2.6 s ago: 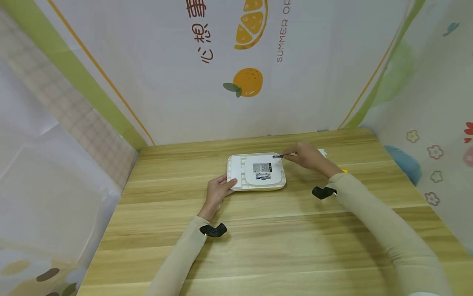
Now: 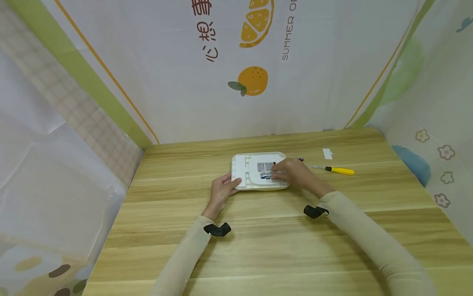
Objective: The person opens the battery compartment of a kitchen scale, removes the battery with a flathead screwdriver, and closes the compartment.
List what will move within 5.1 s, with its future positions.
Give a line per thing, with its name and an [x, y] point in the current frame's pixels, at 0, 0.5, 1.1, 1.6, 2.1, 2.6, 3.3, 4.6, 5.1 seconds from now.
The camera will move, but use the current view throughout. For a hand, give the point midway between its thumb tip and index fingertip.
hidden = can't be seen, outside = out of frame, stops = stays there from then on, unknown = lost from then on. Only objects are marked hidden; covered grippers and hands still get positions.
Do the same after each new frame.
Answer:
small dark blue battery: [267, 177] [267, 177] [268, 174] [287, 156] [298, 161] [298, 165] stops
right hand: [268, 174] [268, 178] [269, 173] [288, 157] [300, 161] [298, 165] [299, 168] [329, 152] [332, 154]

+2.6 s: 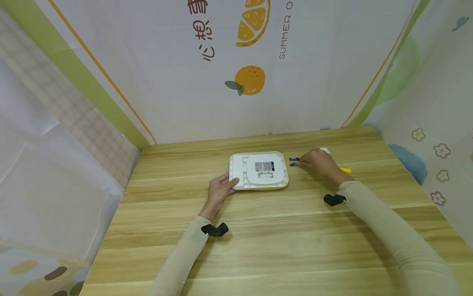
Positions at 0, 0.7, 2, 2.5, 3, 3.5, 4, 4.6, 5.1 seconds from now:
white plastic battery cover: [325, 151] [325, 151] [325, 153] [328, 153] [328, 146] [322, 141] [301, 144] [274, 165] [262, 174]
right hand: [296, 165] [296, 167] [326, 151] [330, 153] [328, 144] [321, 139] [301, 141] [269, 163] [260, 176]

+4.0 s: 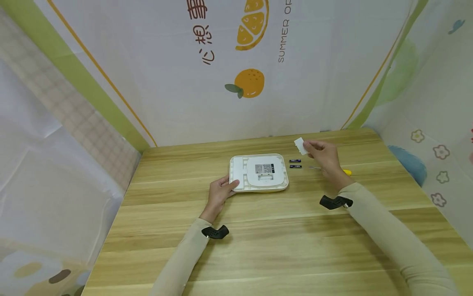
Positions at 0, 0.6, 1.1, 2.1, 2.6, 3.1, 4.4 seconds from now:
white plastic battery cover: [301, 146] [274, 166] [263, 176] stops
right hand: [301, 143] [269, 165] [260, 178] [259, 180] [260, 180] [261, 180] [263, 183]

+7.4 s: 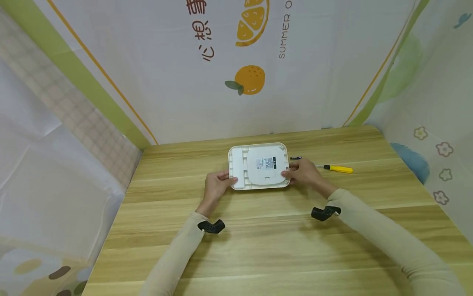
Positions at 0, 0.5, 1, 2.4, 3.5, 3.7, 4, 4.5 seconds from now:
white and yellow kitchen scale: [259, 166] [258, 160] [259, 158] [263, 180] [263, 181] [264, 182] stops

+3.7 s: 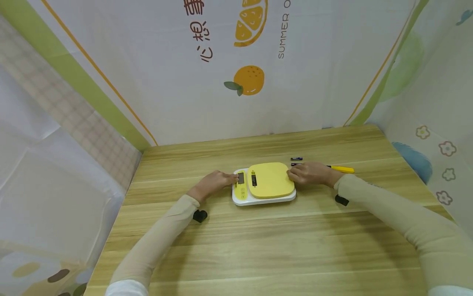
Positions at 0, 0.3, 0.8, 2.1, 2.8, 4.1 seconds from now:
right hand: [288, 171] [288, 172] [288, 174] [286, 205] [287, 200] unknown

